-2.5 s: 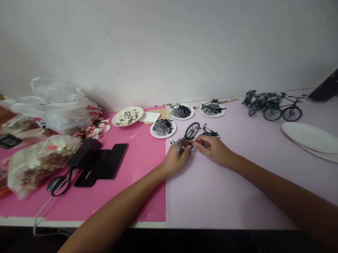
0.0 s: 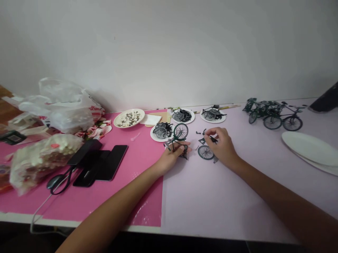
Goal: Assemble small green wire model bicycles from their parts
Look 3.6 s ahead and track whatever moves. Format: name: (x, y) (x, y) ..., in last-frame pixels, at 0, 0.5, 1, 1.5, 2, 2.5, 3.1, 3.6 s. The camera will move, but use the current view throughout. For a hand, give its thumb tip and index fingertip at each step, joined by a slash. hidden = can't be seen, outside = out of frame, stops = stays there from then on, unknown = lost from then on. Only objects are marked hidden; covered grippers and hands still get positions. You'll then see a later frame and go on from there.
right hand: (206, 136)/(207, 136) (207, 135)/(210, 130) (222, 122)/(214, 131) (208, 136)/(210, 138) (212, 133)/(213, 135) (206, 140)/(207, 139) (205, 140)/(208, 139) (209, 134)/(210, 136)

